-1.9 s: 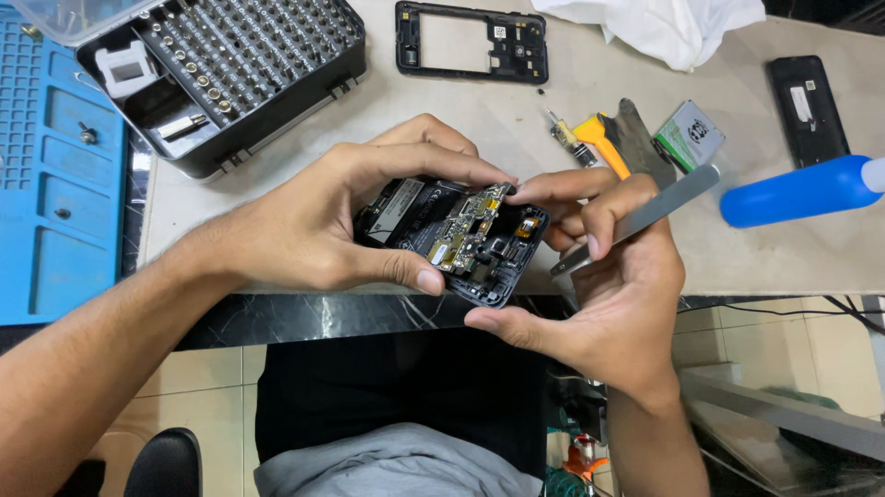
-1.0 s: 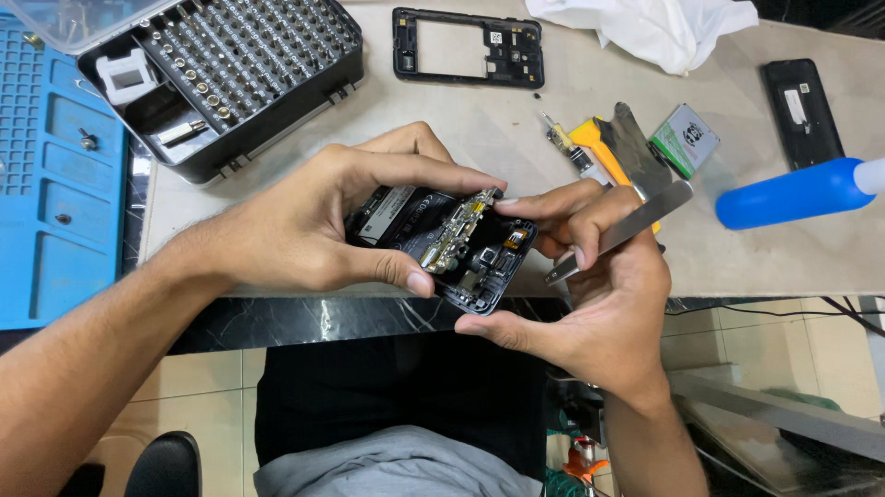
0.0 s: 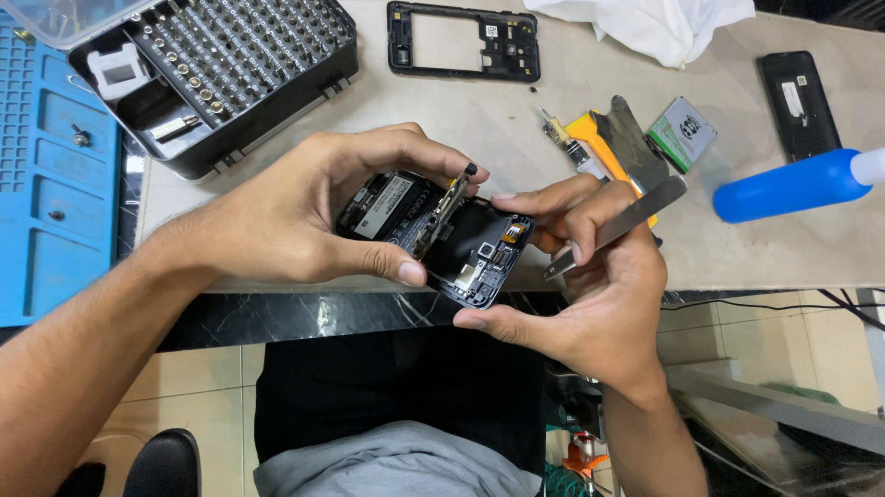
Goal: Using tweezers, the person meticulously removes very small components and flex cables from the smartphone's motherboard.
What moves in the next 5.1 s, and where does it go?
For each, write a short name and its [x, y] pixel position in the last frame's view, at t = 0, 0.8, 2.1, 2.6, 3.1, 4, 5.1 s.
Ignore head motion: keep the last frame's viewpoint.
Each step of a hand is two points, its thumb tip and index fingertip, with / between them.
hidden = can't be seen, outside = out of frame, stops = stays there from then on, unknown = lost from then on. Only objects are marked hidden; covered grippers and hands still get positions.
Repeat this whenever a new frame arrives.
opened black smartphone body: [434, 235] [436, 236] [434, 244] [437, 232] [441, 224] [449, 218] [450, 219]
smartphone motherboard: [441, 218] [441, 223] [448, 225] [440, 202] [445, 200] [461, 210] [464, 212]
metal tweezers with white tip: [617, 226] [615, 228] [616, 229] [622, 215] [628, 216] [642, 181] [536, 221]
left hand: [422, 285]/[472, 176] [418, 291]/[469, 179] [420, 288]/[481, 187] [427, 271]/[468, 164] [434, 264]/[463, 164] [453, 265]/[472, 179] [463, 261]/[493, 161]
right hand: [466, 321]/[577, 252] [463, 322]/[574, 255] [460, 328]/[578, 256] [469, 296]/[582, 241] [481, 292]/[588, 241] [635, 182]/[558, 192] [528, 221]/[536, 212]

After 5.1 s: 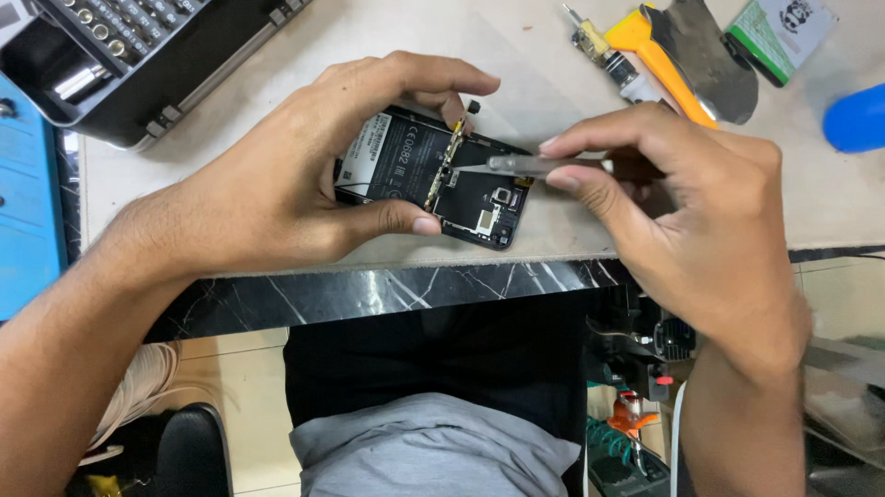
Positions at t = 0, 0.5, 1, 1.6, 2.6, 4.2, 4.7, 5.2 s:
opened black smartphone body: [429, 174] [432, 173] [430, 172] [427, 175] [425, 184] [403, 187] hidden hidden
smartphone motherboard: [447, 163] [446, 159] [444, 158] [445, 163] [431, 163] [409, 165] hidden hidden
metal tweezers with white tip: [556, 167] [557, 166] [549, 163] [545, 164] [548, 157] [574, 165] [562, 162] [561, 162]
left hand: [449, 230]/[485, 85] [453, 232]/[478, 96] [451, 238]/[478, 95] [454, 234]/[486, 98] [440, 239]/[462, 98] [426, 248]/[416, 105] unknown
right hand: [546, 168]/[556, 155] [539, 170]/[566, 162] [525, 169]/[556, 166] [526, 168]/[556, 166] [537, 158]/[561, 163] [564, 166]/[586, 165] [544, 156]/[571, 156] [546, 158]/[574, 157]

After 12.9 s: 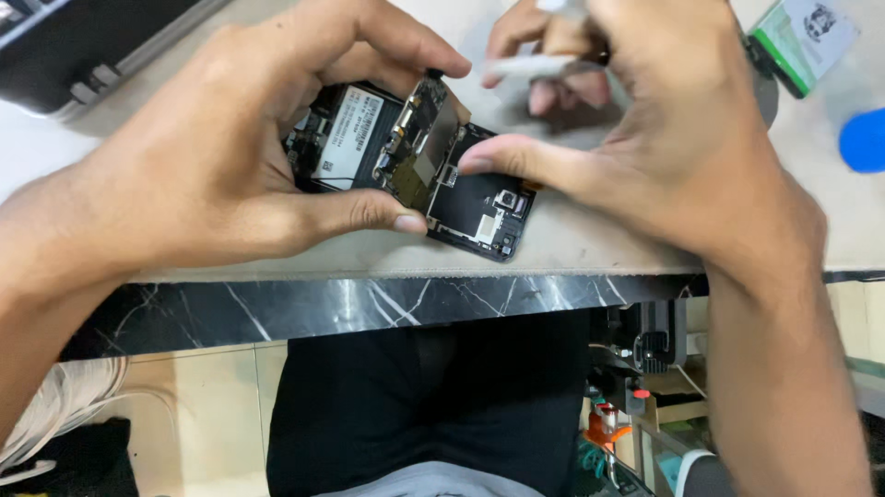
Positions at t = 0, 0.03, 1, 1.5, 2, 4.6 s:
metal tweezers with white tip: [556, 58] [543, 68] [505, 205] [490, 251] [499, 213] [527, 150]
right hand: [451, 155]/[523, 94] [446, 160]/[497, 89] [440, 152]/[522, 132] [430, 139]/[540, 175] [425, 128]/[525, 134] [519, 148]/[597, 173]

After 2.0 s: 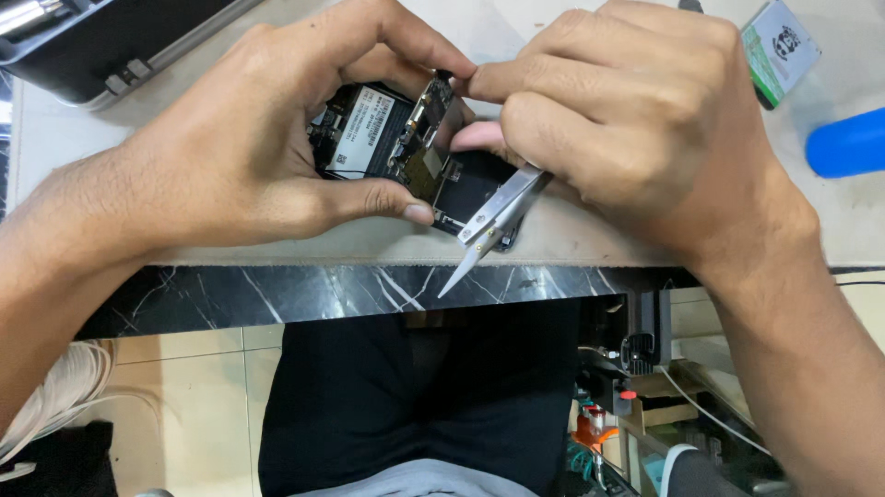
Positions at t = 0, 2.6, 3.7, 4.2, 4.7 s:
metal tweezers with white tip: [505, 207] [528, 151] [562, 170] [566, 123] [633, 170]
right hand: [438, 126]/[531, 134] [521, 149]/[593, 173] [561, 175]/[577, 158] [558, 131]/[571, 113] [611, 179]/[618, 166]

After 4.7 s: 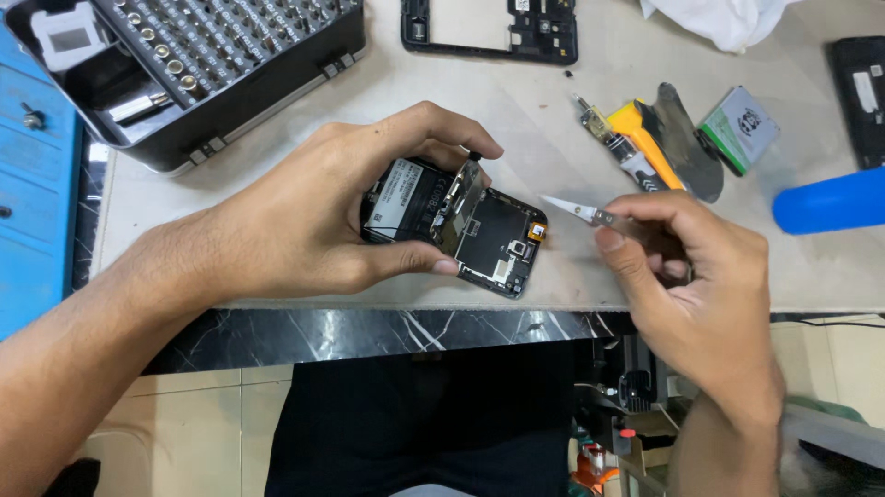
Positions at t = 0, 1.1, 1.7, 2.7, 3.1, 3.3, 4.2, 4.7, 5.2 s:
opened black smartphone body: [454, 224] [453, 223] [454, 226] [463, 230] [468, 235] [470, 236] [459, 232] [447, 226] [447, 222]
smartphone motherboard: [459, 204] [454, 207] [456, 211] [490, 222] [503, 234] stops
metal tweezers with white tip: [619, 224] [570, 294] [581, 305] [643, 226] [646, 226] [646, 220] [636, 240] stops
left hand: [459, 279]/[489, 153] [456, 282]/[480, 154] [458, 285]/[485, 154] [469, 281]/[507, 173] [479, 287]/[526, 192] [475, 291]/[532, 192] [474, 314]/[533, 190] [427, 288]/[483, 199] [423, 278]/[432, 242]
right hand: [601, 231]/[606, 220] [507, 339]/[531, 348] [508, 372]/[556, 348] [560, 236]/[636, 267] [564, 245]/[647, 268] [561, 233]/[639, 266] [517, 298]/[629, 278] [517, 304]/[626, 278] [514, 296]/[606, 258]

